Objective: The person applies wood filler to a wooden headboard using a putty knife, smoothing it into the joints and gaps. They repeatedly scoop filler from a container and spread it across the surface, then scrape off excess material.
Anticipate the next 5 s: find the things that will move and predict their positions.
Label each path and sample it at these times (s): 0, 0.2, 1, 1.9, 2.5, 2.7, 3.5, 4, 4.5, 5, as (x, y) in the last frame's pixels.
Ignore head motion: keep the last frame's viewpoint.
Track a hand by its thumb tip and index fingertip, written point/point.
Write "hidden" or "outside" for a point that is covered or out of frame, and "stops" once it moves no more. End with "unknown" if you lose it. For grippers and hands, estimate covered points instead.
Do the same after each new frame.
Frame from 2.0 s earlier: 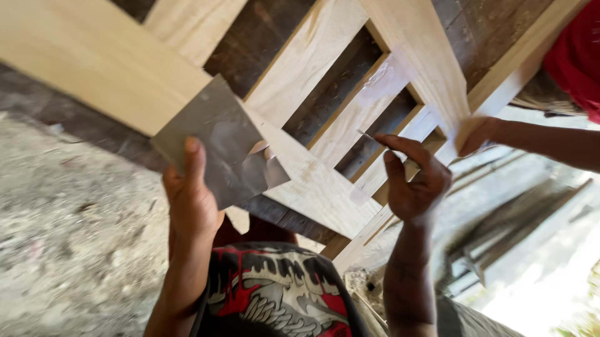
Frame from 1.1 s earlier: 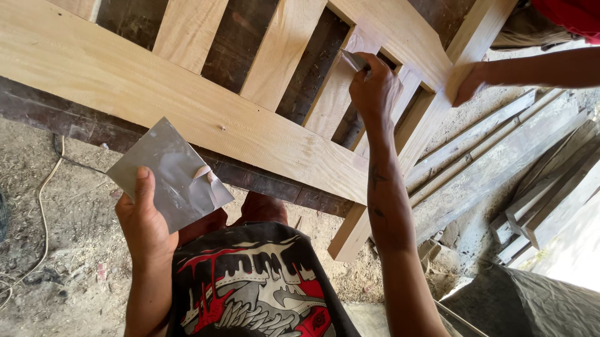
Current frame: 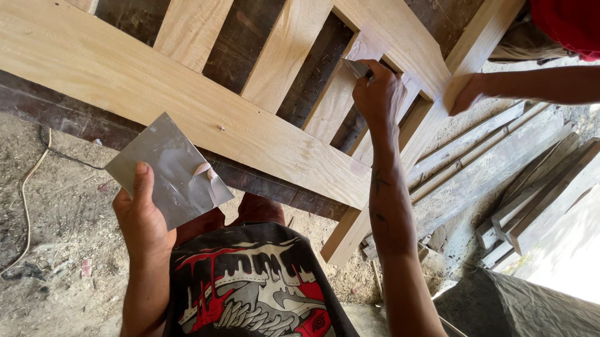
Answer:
large metal scraper plate smeared with filler: (169, 171) (169, 169) (193, 165) (98, 139) (121, 106) (127, 102) (125, 112) (146, 107) (145, 107) (110, 113)
small metal putty knife blade: (358, 69) (356, 73) (276, 222) (328, 147) (319, 144) (309, 153) (323, 150) (322, 144) (320, 146) (236, 137)
left hand: (138, 168)/(157, 160) (140, 166)/(159, 159) (165, 159)/(188, 153) (62, 137)/(77, 121) (95, 100)/(109, 91) (100, 93)/(110, 85) (99, 99)/(112, 92) (124, 96)/(132, 83) (111, 96)/(125, 81) (67, 106)/(95, 96)
right hand: (367, 80)/(360, 62) (366, 83)/(356, 67) (281, 224)/(278, 225) (334, 148)/(324, 142) (316, 144)/(315, 138) (295, 151)/(297, 144) (317, 144)/(318, 141) (309, 143)/(313, 137) (317, 149)/(313, 141) (228, 132)/(221, 125)

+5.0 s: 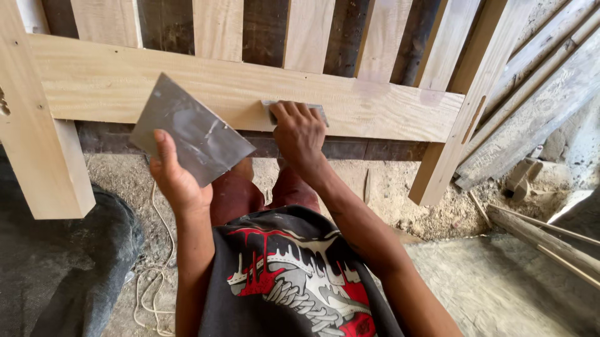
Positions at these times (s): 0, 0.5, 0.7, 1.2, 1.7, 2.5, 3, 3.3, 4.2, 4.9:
large metal scraper plate smeared with filler: (187, 131) (154, 146) (164, 143) (147, 143) (154, 139) (152, 207) (236, 245) (242, 245) (260, 267) (251, 230)
small metal putty knife blade: (292, 112) (314, 70) (310, 100) (306, 95) (309, 96) (298, 82) outside (318, 41) (319, 12) (373, 231)
left hand: (158, 137)/(172, 120) (121, 150)/(135, 132) (136, 148)/(152, 135) (117, 147)/(132, 133) (124, 141)/(138, 130) (131, 224)/(146, 207) (224, 268)/(225, 245) (235, 267)/(238, 244) (256, 288)/(255, 265) (235, 264)/(235, 228)
right hand: (284, 110)/(275, 106) (318, 70)/(308, 70) (301, 107)/(292, 95) (296, 98)/(293, 89) (294, 102)/(289, 86) (322, 103)/(318, 96) (338, 13)/(337, 25) (341, 52)/(335, 58) (339, 8)/(339, 32) (374, 224)/(366, 231)

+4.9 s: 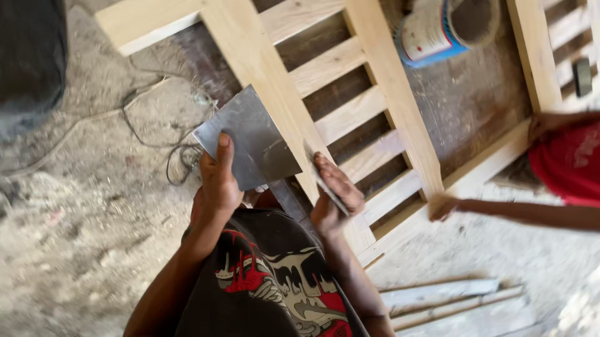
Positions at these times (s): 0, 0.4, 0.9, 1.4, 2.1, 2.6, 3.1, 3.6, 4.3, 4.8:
large metal scraper plate smeared with filler: (247, 139) (308, 132) (326, 84) (272, 12) outside outside outside outside (307, 26) (332, 32)
small metal putty knife blade: (324, 183) (344, 164) (342, 138) (381, 94) (372, 105) (376, 98) (361, 103) (372, 105) (320, 69) (335, 75)
left hand: (221, 141)/(235, 132) (290, 125)/(299, 127) (325, 74)/(319, 88) outside/(266, 6) outside outside outside outside (302, 6)/(304, 29) (329, 21)/(314, 39)
right hand: (327, 181)/(323, 177) (347, 165)/(341, 157) (339, 147)/(334, 129) (389, 107)/(388, 96) (371, 112)/(372, 99) (375, 98)/(376, 93) (356, 102)/(360, 94) (366, 108)/(370, 98) (315, 71)/(324, 63) (332, 86)/(332, 71)

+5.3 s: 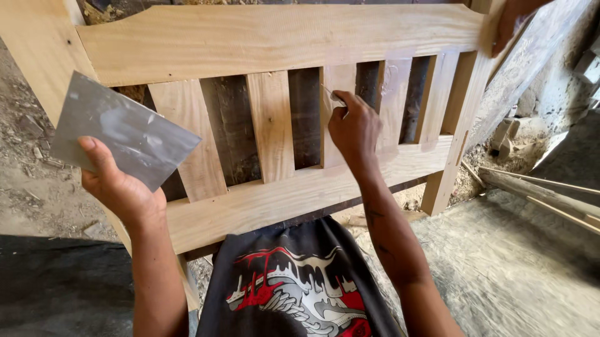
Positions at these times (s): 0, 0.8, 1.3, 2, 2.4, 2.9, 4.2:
large metal scraper plate smeared with filler: (122, 133) (149, 154) (232, 213) (145, 179) (160, 186) (172, 182) (221, 223)
small metal putty knife blade: (333, 99) (332, 144) (298, 208) (338, 135) (326, 95) (335, 162) (308, 198)
left hand: (81, 144)/(102, 127) (119, 168)/(136, 146) (202, 229)/(217, 203) (116, 211)/(120, 179) (130, 198)/(137, 181) (143, 184)/(150, 168) (197, 240)/(207, 215)
right hand: (345, 108)/(339, 97) (350, 148)/(336, 141) (303, 204)/(293, 204) (347, 145)/(328, 137) (331, 93)/(326, 88) (332, 161)/(322, 146) (323, 190)/(307, 200)

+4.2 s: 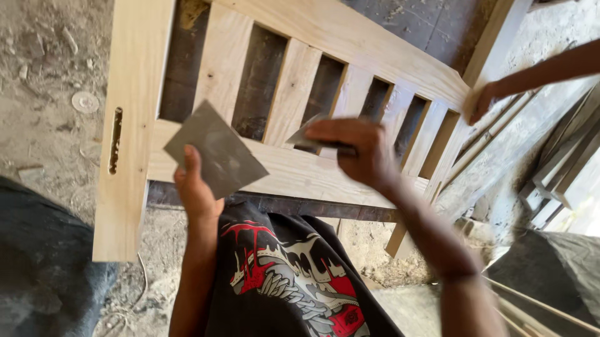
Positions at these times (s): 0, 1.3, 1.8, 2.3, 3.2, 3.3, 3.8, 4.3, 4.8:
large metal scraper plate smeared with filler: (214, 150) (228, 99) (208, 113) (200, 107) (196, 101) (195, 102) (211, 106) (208, 125) (239, 131)
small metal putty knife blade: (314, 136) (357, 76) (344, 84) (352, 71) (371, 56) (365, 67) (364, 92) (345, 106) (337, 152)
left hand: (187, 151)/(202, 141) (208, 88)/(214, 84) (188, 102)/(193, 102) (180, 91)/(184, 88) (173, 90)/(181, 90) (173, 89)/(180, 89) (191, 93)/(195, 90) (187, 116)/(192, 109) (222, 123)/(231, 118)
right hand: (330, 133)/(313, 136) (372, 86)/(362, 70) (340, 93)/(336, 74) (367, 83)/(357, 69) (387, 64)/(377, 62) (380, 69)/(371, 68) (361, 94)/(358, 86) (355, 111)/(350, 109) (341, 161)/(337, 150)

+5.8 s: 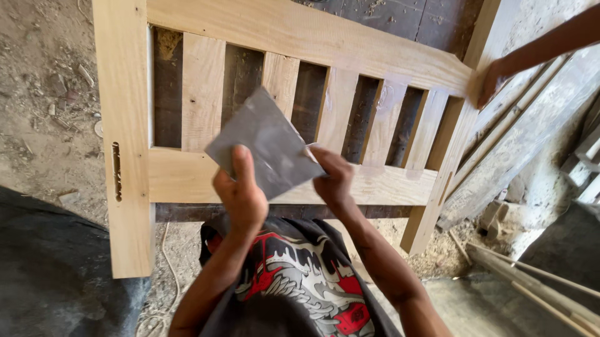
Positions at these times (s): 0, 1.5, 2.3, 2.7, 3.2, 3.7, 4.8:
large metal scraper plate smeared with filler: (265, 145) (197, 110) (239, 169) (176, 306) outside hidden hidden
small metal putty knife blade: (317, 159) (339, 98) (344, 188) (282, 284) outside outside hidden
left hand: (238, 147)/(257, 150) (171, 107)/(183, 107) (211, 171)/(228, 158) outside/(170, 303) outside outside unknown
right hand: (323, 161)/(314, 149) (341, 107)/(331, 89) (345, 201)/(347, 191) (284, 284)/(269, 284) outside outside unknown

